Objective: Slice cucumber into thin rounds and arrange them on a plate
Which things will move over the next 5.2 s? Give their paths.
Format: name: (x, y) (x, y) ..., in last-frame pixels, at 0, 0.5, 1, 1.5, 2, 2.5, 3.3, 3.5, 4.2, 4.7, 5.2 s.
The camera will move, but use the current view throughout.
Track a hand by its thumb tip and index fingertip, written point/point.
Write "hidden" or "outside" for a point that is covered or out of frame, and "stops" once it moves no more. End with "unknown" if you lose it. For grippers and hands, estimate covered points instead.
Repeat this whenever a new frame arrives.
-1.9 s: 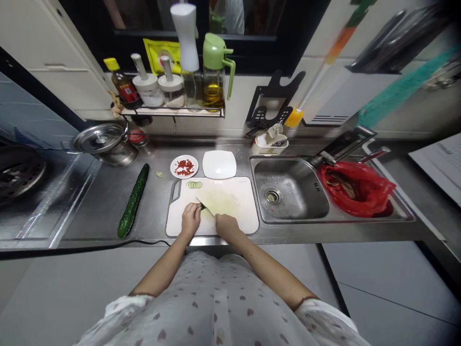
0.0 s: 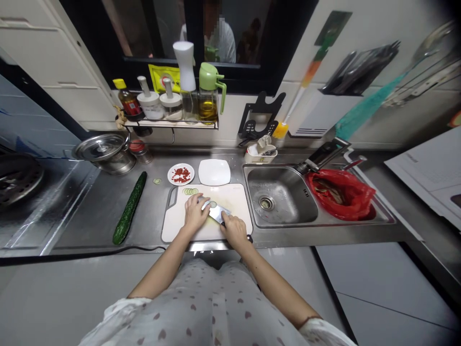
kitchen knife with black handle: (219, 213) (223, 217) (225, 209) (225, 208) (225, 209) (224, 206) (208, 211) (204, 213) (202, 214) stops
thin cucumber slice: (213, 205) (215, 208) (203, 198) (199, 191) stops
left hand: (208, 206)/(208, 200) (215, 206)/(217, 206) (201, 196)/(201, 197) (196, 189)/(197, 190) (195, 189)/(195, 188) (192, 192)/(191, 190) (196, 211)/(197, 211) (196, 212)/(198, 212) (195, 212)/(198, 215) stops
right hand: (222, 225)/(223, 213) (227, 227)/(226, 215) (232, 224)/(233, 214) (231, 223)/(232, 214) (232, 223)/(233, 215) (231, 220)/(230, 214) (217, 220)/(217, 223) (213, 222)/(214, 225) (214, 226)/(212, 226) stops

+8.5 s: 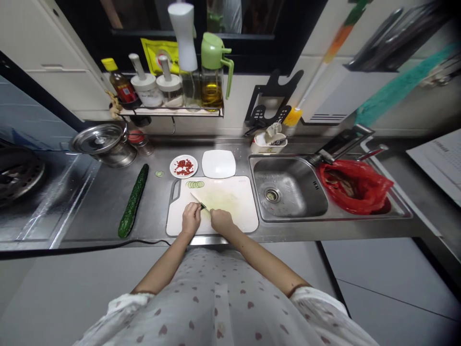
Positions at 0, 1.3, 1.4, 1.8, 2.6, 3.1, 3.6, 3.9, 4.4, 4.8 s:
kitchen knife with black handle: (203, 206) (217, 217) (219, 216) (222, 212) (232, 214) (234, 209) (235, 209) (234, 209) (231, 209) (220, 206)
thin cucumber slice: hidden hidden hidden (220, 206) (221, 201) (203, 186) stops
left hand: (199, 207)/(202, 209) (199, 208)/(200, 205) (197, 207)/(198, 204) (192, 202)/(192, 197) (220, 200)/(220, 200) (201, 186)/(202, 184) (201, 183)/(201, 182) (203, 183)/(202, 184) (196, 196)/(196, 195) (200, 206)/(201, 205)
right hand: (215, 216)/(213, 216) (230, 229)/(227, 229) (231, 229)/(229, 228) (229, 227)/(230, 217) (237, 227)/(239, 215) (241, 223)/(244, 214) (241, 223)/(244, 215) (242, 223)/(243, 215) (240, 221)/(240, 216) (227, 218)/(228, 220)

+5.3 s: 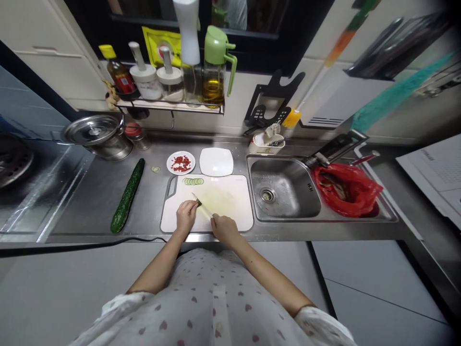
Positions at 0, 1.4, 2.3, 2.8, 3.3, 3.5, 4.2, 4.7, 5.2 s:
kitchen knife with black handle: (205, 209) (200, 204) (198, 201) (199, 201) (198, 201) (197, 200) (198, 200) (196, 198) (205, 207)
right hand: (214, 219)/(214, 221) (213, 219)/(210, 219) (210, 217)/(207, 216) (210, 216)/(207, 215) (209, 215)/(207, 213) (209, 214)/(206, 213) (209, 213)/(206, 213) (207, 211)/(204, 211) (216, 222)/(213, 220)

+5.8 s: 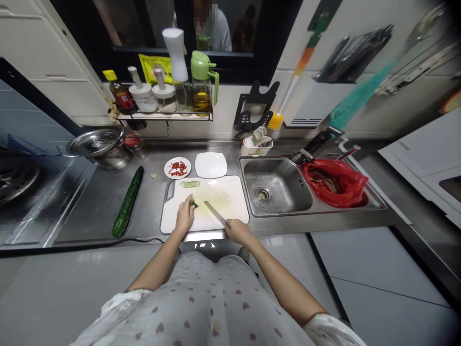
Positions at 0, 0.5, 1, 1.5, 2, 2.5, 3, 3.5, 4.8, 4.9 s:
kitchen knife with black handle: (218, 214) (218, 212) (218, 206) (220, 209) (228, 216) (230, 211) (228, 209) (229, 206) (224, 197) (224, 196)
short cucumber end piece: (194, 205) (191, 203) (191, 204) (192, 204) (192, 204) (192, 204) (192, 204) (192, 204) (151, 180) (150, 177)
thin cucumber slice: hidden hidden (219, 202) (214, 201) (222, 207) (205, 190) (200, 182) stops
left hand: (193, 206)/(193, 196) (190, 206)/(187, 194) (192, 206)/(189, 195) (208, 201)/(207, 194) (220, 206)/(222, 205) (204, 190)/(203, 190) (199, 182)/(198, 182) (197, 181)/(196, 182) (154, 177)/(151, 179) (153, 173)/(148, 176)
right hand: (228, 226)/(227, 228) (228, 223)/(227, 225) (226, 219)/(228, 212) (223, 220)/(224, 209) (232, 226)/(231, 215) (240, 225)/(240, 215) (237, 222)/(238, 213) (236, 218)/(237, 212) (229, 206)/(229, 208) (229, 205)/(229, 208)

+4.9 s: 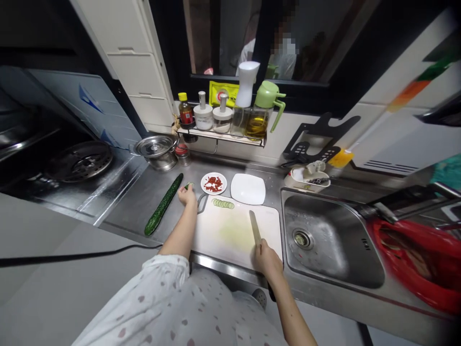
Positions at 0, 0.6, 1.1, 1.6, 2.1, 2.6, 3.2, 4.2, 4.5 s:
kitchen knife with black handle: (256, 232) (255, 230) (255, 230) (255, 231) (255, 231) (255, 230) (255, 231) (234, 239) (234, 237)
thin cucumber slice: (231, 206) (231, 206) (231, 206) (231, 206) (232, 206) (231, 208) (224, 223) stops
left hand: (190, 185)/(184, 186) (193, 185)/(186, 181) (195, 187)/(189, 182) (220, 204)/(220, 200) (230, 207)/(230, 203) (229, 206)/(231, 206) (221, 221)/(221, 221) (219, 220)/(216, 215) (219, 220)/(216, 215)
right hand: (259, 245)/(258, 247) (259, 245)/(258, 247) (259, 245)/(257, 246) (259, 245)/(258, 246) (259, 247)/(258, 246) (259, 247)/(258, 246) (258, 247)/(258, 246) (244, 253)/(244, 254) (245, 253)/(245, 253)

